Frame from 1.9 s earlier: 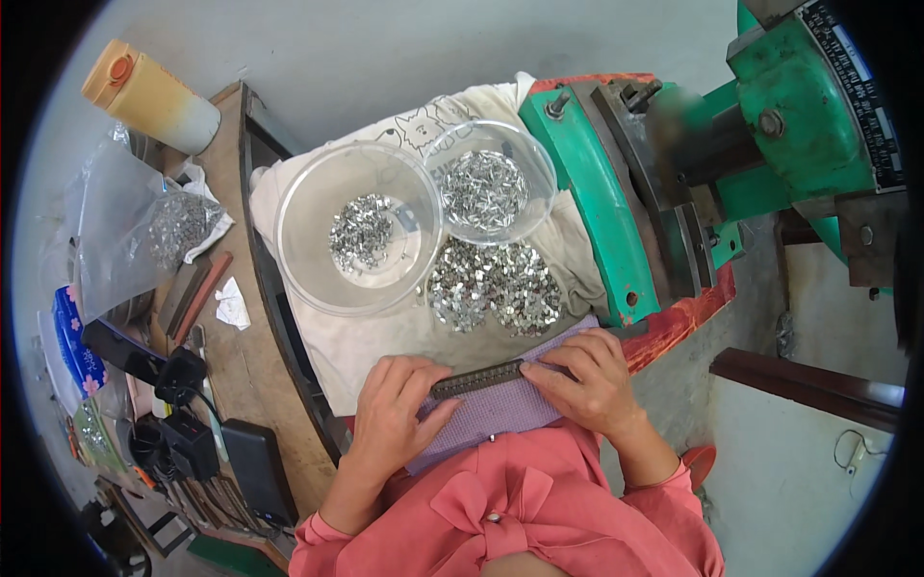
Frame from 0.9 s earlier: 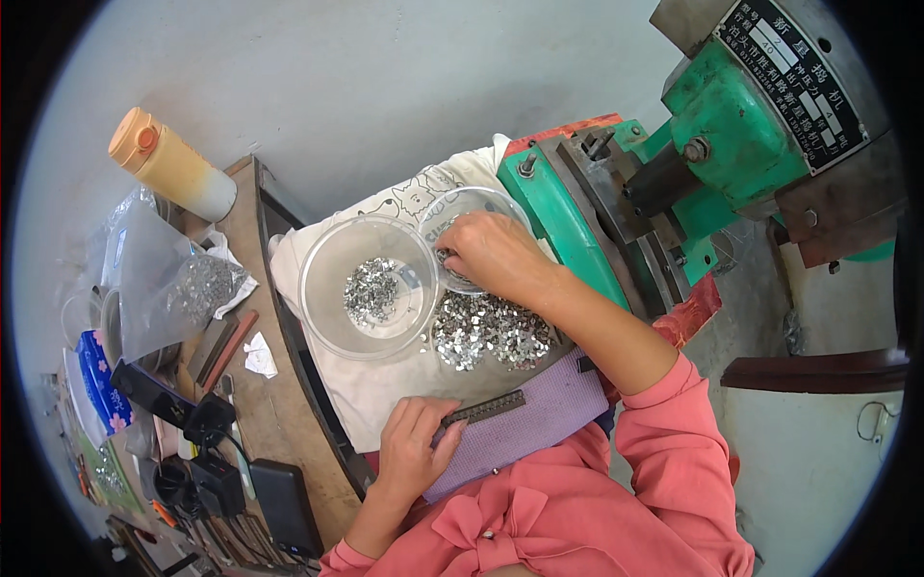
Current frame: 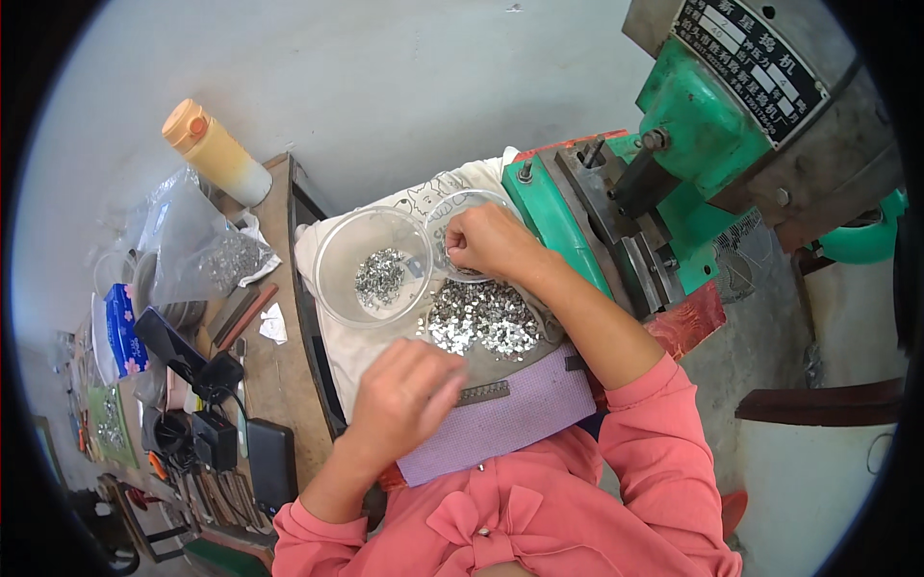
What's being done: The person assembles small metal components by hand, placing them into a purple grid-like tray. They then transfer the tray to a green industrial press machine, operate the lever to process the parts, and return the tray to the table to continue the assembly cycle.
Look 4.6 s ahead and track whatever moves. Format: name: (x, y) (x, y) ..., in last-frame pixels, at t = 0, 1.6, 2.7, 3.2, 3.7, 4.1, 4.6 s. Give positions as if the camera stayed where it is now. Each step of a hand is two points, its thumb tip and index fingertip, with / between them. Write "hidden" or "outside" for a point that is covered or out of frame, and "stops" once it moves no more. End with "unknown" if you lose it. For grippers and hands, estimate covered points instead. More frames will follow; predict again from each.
perforated metal jig bar: (475, 394) (475, 394) (475, 394) (465, 402) (461, 402) (449, 405) (460, 400)
pinch of small silver metal parts: (450, 248) (478, 229) hidden hidden hidden hidden hidden
left hand: (454, 379)/(454, 366) (467, 226)/(459, 232) (428, 330)/(435, 316) (440, 422)/(435, 400) (438, 424)/(423, 403) (438, 422)/(422, 406) (438, 422)/(421, 411)
right hand: (460, 252)/(458, 245) (481, 221)/(468, 221) (480, 326)/(483, 324) (476, 380)/(477, 373) (464, 385)/(468, 378) (438, 401)/(447, 393) (439, 406)/(447, 396)

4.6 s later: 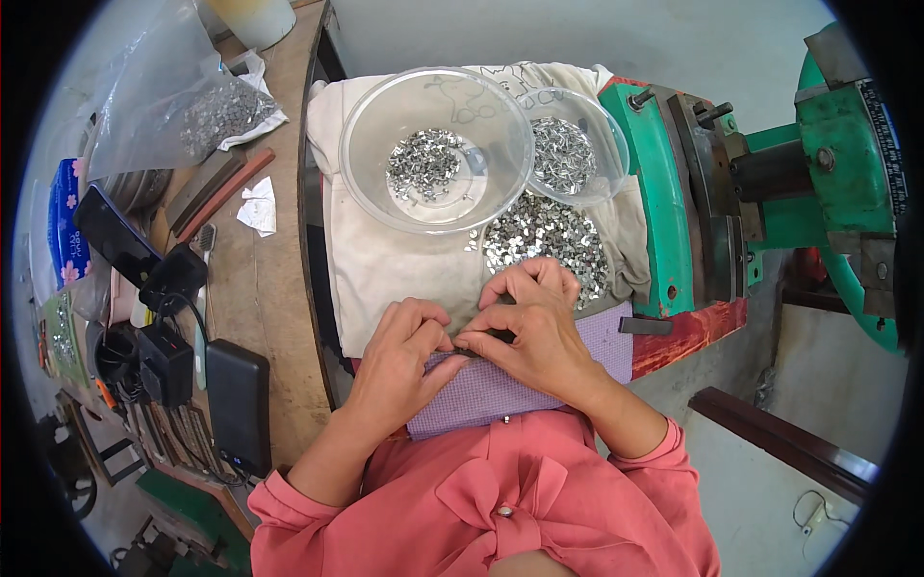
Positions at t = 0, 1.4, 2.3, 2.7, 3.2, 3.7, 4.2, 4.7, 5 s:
right hand: (465, 345)/(476, 334) (489, 345)/(495, 331) (503, 343)/(513, 329) (502, 342)/(511, 331) (515, 343)/(523, 331) (517, 343)/(524, 330) (532, 341)/(537, 326) (546, 339)/(550, 329) (546, 339)/(551, 328)

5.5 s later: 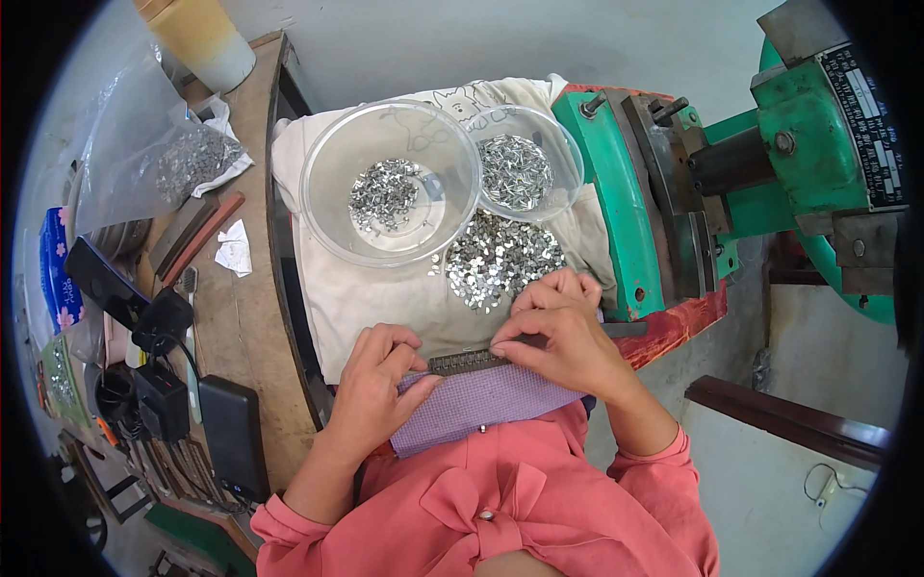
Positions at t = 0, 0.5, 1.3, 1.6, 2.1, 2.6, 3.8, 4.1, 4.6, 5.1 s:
perforated metal jig bar: (474, 361) (476, 360) (476, 363) (477, 364) (475, 361) (475, 360) (461, 372) (472, 368) (478, 378) (664, 316)
plain dark metal cover bar: (625, 329) (625, 329) (617, 330) (613, 331) (614, 333) (563, 365) (463, 366) (471, 362) (476, 373) (658, 309)
left hand: (430, 384)/(415, 370) (428, 387)/(413, 372) (430, 387)/(420, 370) (433, 387)/(422, 373) (432, 387)/(420, 370) (433, 384)/(422, 369) (425, 374)/(412, 375) (429, 381)/(415, 366) (429, 392)/(433, 374) (622, 301)/(649, 282)
right hand: (502, 350)/(506, 342) (525, 346)/(529, 338) (618, 355)/(626, 341) (614, 353)/(626, 329) (620, 348)/(628, 325) (571, 378)/(578, 354) (493, 378)/(493, 351) (512, 371)/(521, 340) (514, 382)/(520, 363) (668, 337)/(692, 327)

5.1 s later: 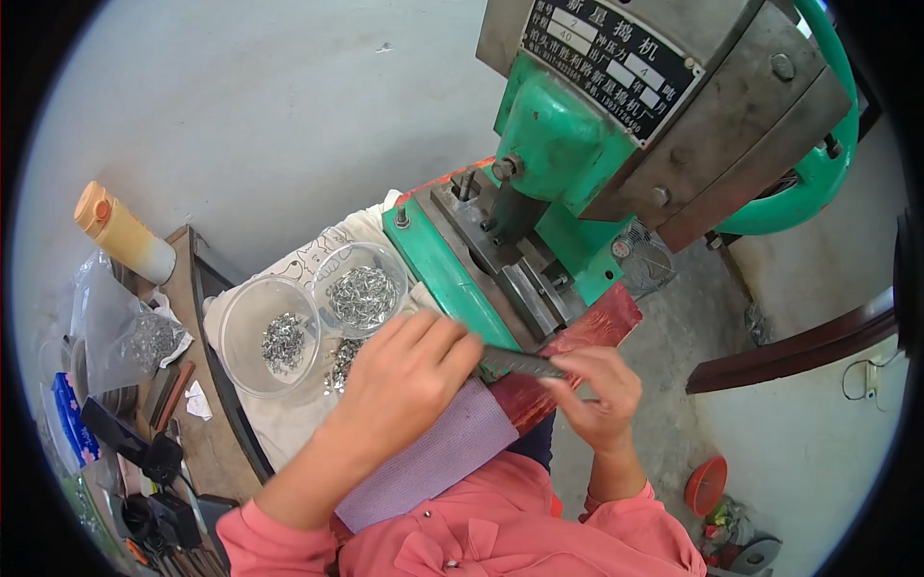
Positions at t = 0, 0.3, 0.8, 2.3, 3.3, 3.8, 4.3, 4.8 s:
perforated metal jig bar: (515, 365) (567, 327) (572, 357) (539, 307) (527, 309) (508, 269) stops
plain dark metal cover bar: (518, 359) (570, 324) (576, 354) (544, 304) (530, 306) (512, 266) stops
left hand: (459, 369)/(470, 348) (530, 301)/(529, 294) (544, 324)/(544, 315) (511, 349)/(537, 304) (543, 347)/(501, 269) (520, 292)/(479, 221) stops
right hand: (545, 378)/(559, 361) (577, 350)/(593, 337) (567, 366)/(583, 353) (559, 275)/(552, 287) (802, 211)/(808, 200) (831, 46)/(823, 53) (816, 184)/(826, 175) (839, 167)/(839, 159)

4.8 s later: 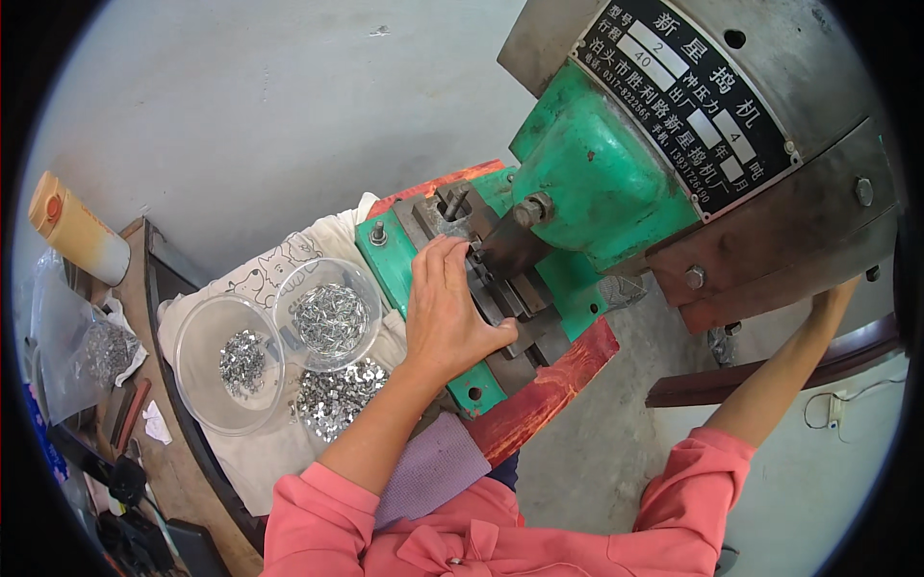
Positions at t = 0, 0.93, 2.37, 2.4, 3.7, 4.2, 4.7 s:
perforated metal jig bar: (491, 297) (490, 296) (521, 330) (520, 330) (540, 343) (538, 428) (264, 339)
plain dark metal cover bar: (495, 294) (493, 293) (512, 340) (511, 341) (532, 358) (518, 456) (222, 359)
left hand: (501, 317)/(464, 243) (501, 315)/(463, 238) (516, 373)/(477, 284) (519, 374)/(480, 285) (498, 362)/(492, 334) (493, 415)/(501, 398) (247, 381)/(248, 333)
right hand: (838, 225)/(838, 216) (812, 248)/(814, 244) (560, 296)/(552, 303) (561, 296)/(554, 304) (549, 373)/(550, 359) (556, 446)/(546, 418) (278, 344)/(265, 300)

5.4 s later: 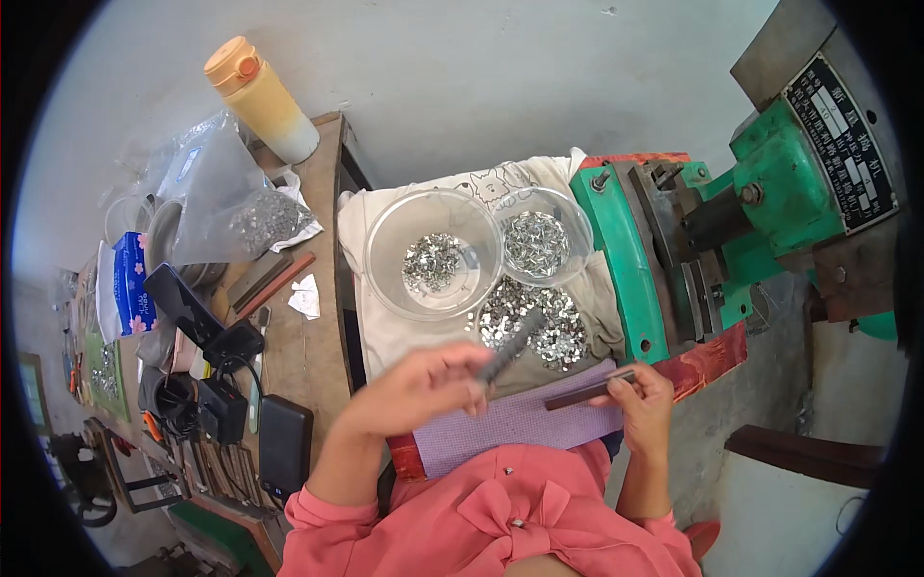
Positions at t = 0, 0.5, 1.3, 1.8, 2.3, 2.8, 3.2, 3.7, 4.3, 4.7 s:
perforated metal jig bar: (510, 348) (508, 419) (500, 423) (501, 423) (501, 422) (511, 421) (525, 413) (510, 416) stops
plain dark metal cover bar: (588, 391) (608, 383) stops
left hand: (479, 386)/(498, 372) (477, 436)/(474, 419) (476, 440)/(471, 422) (480, 442)/(471, 426) (480, 441)/(471, 426) (481, 440)/(471, 425) (492, 413)/(486, 395) (494, 369)/(491, 361) (467, 397)/(465, 391) (466, 398)/(464, 389)
right hand: (609, 381)/(609, 375) (614, 389)/(629, 380) (498, 398)/(503, 393) (498, 399)/(503, 392) (500, 397)/(506, 390) (527, 372)/(533, 367) (574, 256)/(578, 248) (524, 415)/(528, 398) (517, 387)/(519, 377) (496, 376)/(501, 368)

